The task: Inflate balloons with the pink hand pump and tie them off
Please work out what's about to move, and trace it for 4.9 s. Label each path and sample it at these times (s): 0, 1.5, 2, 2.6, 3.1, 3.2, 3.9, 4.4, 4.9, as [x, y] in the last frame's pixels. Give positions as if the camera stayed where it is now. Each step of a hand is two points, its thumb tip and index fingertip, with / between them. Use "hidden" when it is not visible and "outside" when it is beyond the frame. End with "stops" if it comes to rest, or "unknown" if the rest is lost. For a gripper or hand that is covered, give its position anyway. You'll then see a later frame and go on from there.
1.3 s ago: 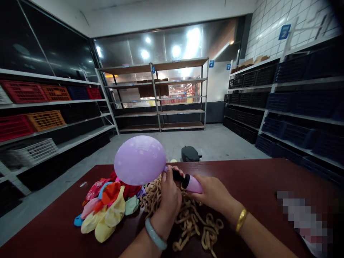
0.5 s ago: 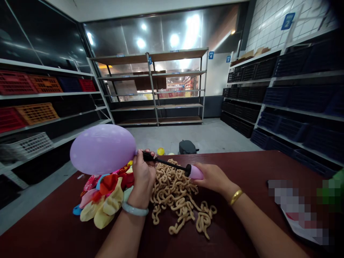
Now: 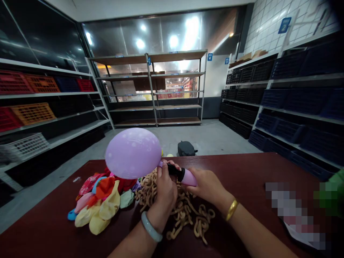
purple balloon: [133, 153] [134, 153] [103, 153] [124, 154] [127, 149] [124, 142] [112, 158] [129, 157] [91, 157]
left hand: [167, 161]/[168, 163] [164, 162]/[167, 166] [142, 153]/[143, 157] [158, 159]/[158, 162] [162, 159]/[163, 162] [155, 156]/[155, 159] [151, 156]/[152, 159] [165, 161]/[168, 164] [136, 153]/[138, 155]

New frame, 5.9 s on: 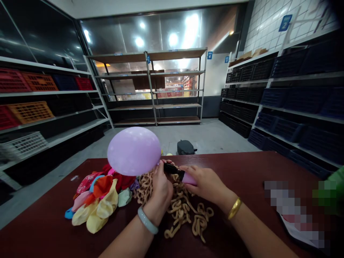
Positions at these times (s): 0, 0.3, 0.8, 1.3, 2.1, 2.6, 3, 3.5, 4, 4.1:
purple balloon: [134, 151] [128, 145] [147, 134] [190, 141] [185, 138] [173, 137] [186, 130] [152, 146] [149, 131] [145, 134]
pink hand pump: [188, 178] [195, 175] [216, 167] [228, 180] stops
beige cord piece: hidden hidden hidden hidden hidden hidden hidden [181, 171] [180, 159] [178, 159]
left hand: [165, 160]/[166, 161] [155, 155]/[156, 157] [156, 158]/[156, 164] [189, 169]/[187, 179] [186, 169]/[194, 174] [190, 172]/[190, 181] [169, 157]/[168, 162] [159, 154]/[160, 156] stops
right hand: [186, 184]/[180, 167] [192, 180]/[187, 166] [216, 173]/[214, 163] [186, 171]/[184, 177] [190, 167]/[194, 177] [186, 166]/[187, 171] [172, 162]/[172, 160] [180, 170]/[182, 171] [179, 155]/[181, 157] [179, 153]/[181, 157]

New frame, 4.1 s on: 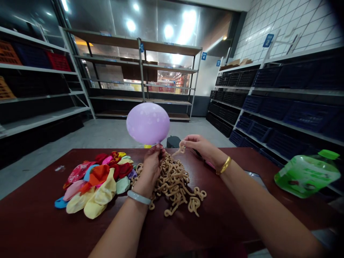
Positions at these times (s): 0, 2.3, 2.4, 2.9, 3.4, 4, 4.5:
purple balloon: [148, 124] [165, 124] [169, 122] [157, 132] [182, 134] [186, 132] [182, 133]
beige cord piece: [180, 148] [164, 152] [162, 153] [178, 151] [173, 158] [175, 159] [177, 162]
left hand: [163, 144]/[162, 148] [171, 148]/[169, 152] [169, 147]/[165, 152] [170, 149]/[168, 151] [172, 151]/[173, 156] [179, 159]/[180, 156] [177, 159]/[179, 159]
right hand: [182, 142]/[183, 146] [167, 152]/[162, 159] [162, 151]/[159, 158] [175, 145]/[174, 151] [177, 161]/[174, 162] [181, 158]/[180, 160] [182, 157]/[179, 158]

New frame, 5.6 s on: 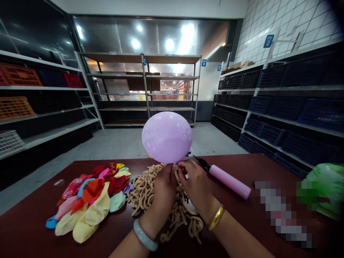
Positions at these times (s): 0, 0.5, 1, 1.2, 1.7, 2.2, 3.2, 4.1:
purple balloon: [167, 137] [172, 140] [170, 139] [171, 141] [174, 140] [172, 140] [175, 138] [172, 142]
beige cord piece: [176, 172] [175, 172] [176, 173] [177, 173] [176, 173] [175, 172] [178, 173] [191, 175]
left hand: [174, 168]/[178, 168] [173, 171]/[178, 167] [176, 172]/[180, 169] [176, 173]/[180, 170] [175, 177]/[179, 168] [173, 170]/[177, 167] [174, 170]/[179, 170] [189, 172]/[193, 170]
right hand: [181, 168]/[178, 165] [181, 170]/[177, 170] [179, 169]/[179, 167] [180, 170]/[181, 170] [181, 169]/[179, 171] [180, 168]/[181, 171] [178, 166]/[177, 169] [192, 158]/[192, 159]

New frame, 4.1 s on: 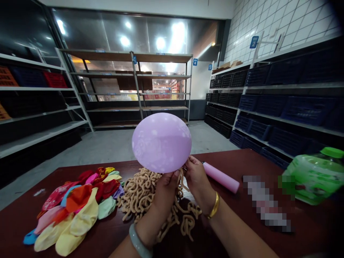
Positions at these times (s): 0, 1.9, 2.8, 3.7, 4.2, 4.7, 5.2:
pink hand pump: [219, 176] [219, 176] hidden [213, 172] [176, 173] [178, 177] [180, 177]
red balloon: hidden [101, 192] [146, 154] [153, 161] [133, 162] [137, 164] [141, 165]
left hand: [180, 172]/[184, 170] [155, 175]/[159, 167] [151, 160]/[138, 153] [151, 161]/[153, 157] [134, 159]/[136, 154] [146, 158]/[148, 155] [146, 158]/[151, 158]
right hand: [183, 157]/[183, 158] [111, 183]/[112, 179] [141, 149]/[143, 148] [203, 171]/[207, 165] [172, 179]/[176, 165] [176, 184]/[179, 172] [179, 185]/[180, 172]

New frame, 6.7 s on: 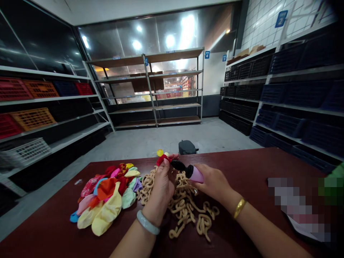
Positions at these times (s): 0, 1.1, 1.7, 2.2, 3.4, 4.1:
pink hand pump: [196, 174] [192, 180] [192, 173] [189, 176] [190, 177] [198, 177]
red balloon: [162, 160] [143, 163] [123, 160] [142, 156] [141, 157] [116, 159]
left hand: [166, 159]/[171, 157] [153, 156]/[153, 158] [139, 154]/[141, 156] [163, 159]/[164, 161] [164, 160]/[166, 164] [137, 156]/[140, 160]
right hand: [192, 181]/[193, 168] [190, 188]/[188, 170] [194, 180]/[200, 172] [189, 185]/[196, 177] [191, 187]/[195, 179] [199, 188]/[199, 177]

